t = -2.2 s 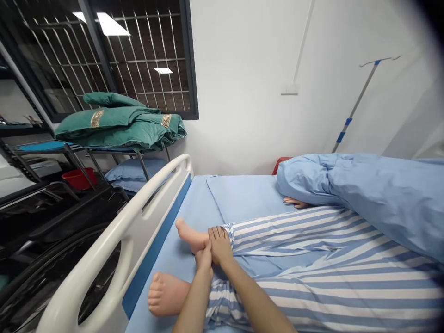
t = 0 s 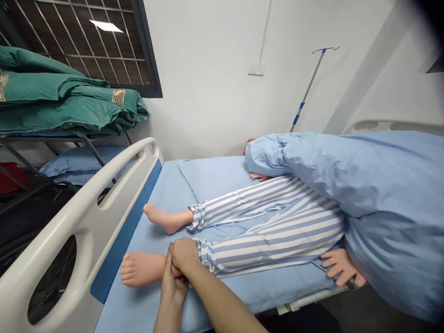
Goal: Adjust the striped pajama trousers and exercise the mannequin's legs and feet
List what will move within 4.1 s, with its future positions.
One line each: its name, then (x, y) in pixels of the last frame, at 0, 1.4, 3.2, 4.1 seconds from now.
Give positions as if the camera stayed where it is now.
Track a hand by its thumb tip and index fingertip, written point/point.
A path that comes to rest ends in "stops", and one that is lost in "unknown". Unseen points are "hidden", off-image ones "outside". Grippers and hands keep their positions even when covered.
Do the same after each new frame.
left hand: (174, 253)/(181, 252) (162, 253)/(178, 250) (130, 257)/(143, 248) unknown
right hand: (174, 252)/(175, 253) (171, 253)/(175, 259) (175, 261)/(179, 259) (172, 265)/(174, 261)

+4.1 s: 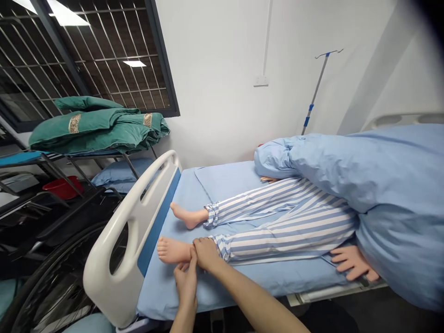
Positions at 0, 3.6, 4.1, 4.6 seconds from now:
mannequin's right foot and lower leg: (189, 217) (185, 234) stops
right hand: (193, 248)/(194, 246) (201, 240)/(197, 227) stops

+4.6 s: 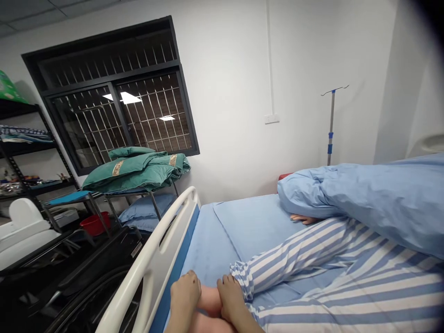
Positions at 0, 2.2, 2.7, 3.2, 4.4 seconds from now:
mannequin's left foot and lower leg: (208, 326) (208, 326) (208, 326) (208, 326) outside
right hand: (226, 308)/(220, 286) (228, 301)/(221, 291) (228, 303)/(222, 291) (227, 305)/(221, 291) outside/(223, 326)

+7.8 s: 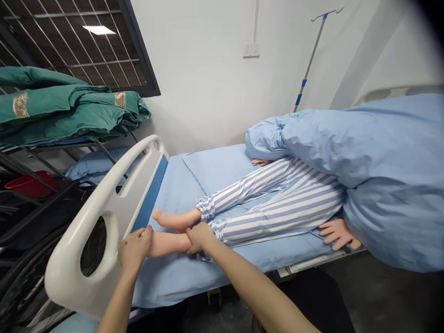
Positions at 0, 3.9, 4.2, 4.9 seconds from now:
mannequin's left foot and lower leg: (165, 244) (163, 243) (163, 243) (163, 253)
left hand: (150, 227)/(150, 234) (144, 243)/(150, 240) (146, 241)/(152, 234) (143, 248)/(146, 244)
right hand: (187, 258)/(190, 236) (178, 210)/(181, 212) (178, 210)/(181, 212) (180, 236)/(183, 237)

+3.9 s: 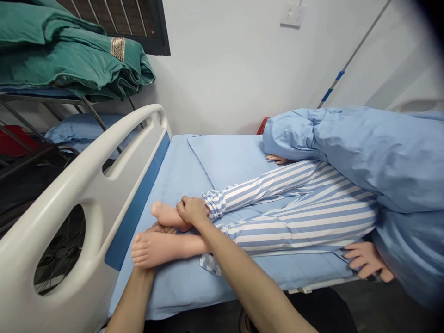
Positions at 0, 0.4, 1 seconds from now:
mannequin's left foot and lower leg: (161, 249) (161, 249) (161, 262)
left hand: (136, 245)/(145, 241) (139, 244)/(147, 233) (135, 255)/(138, 245)
right hand: (181, 203)/(184, 204) (181, 203)/(184, 204) (184, 238)/(187, 239)

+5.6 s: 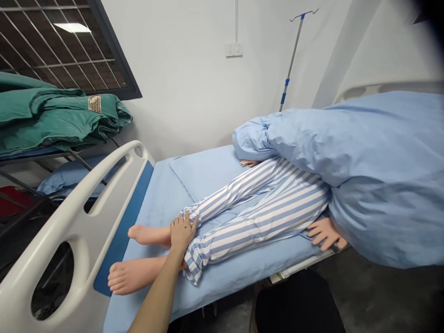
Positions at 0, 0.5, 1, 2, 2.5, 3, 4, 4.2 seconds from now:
left hand: (195, 221)/(187, 212) (194, 223)/(180, 211) (195, 225)/(183, 214) (192, 232)/(184, 215) (191, 233)/(184, 215) (192, 233)/(184, 215) (189, 234)/(182, 215) (183, 229)/(180, 214)
right hand: (338, 249)/(323, 249) (340, 247)/(331, 247) (340, 248)/(330, 249) (338, 248)/(323, 253) (341, 248)/(330, 251) (334, 243)/(330, 244) (218, 286)/(217, 295) (176, 250)/(173, 254)

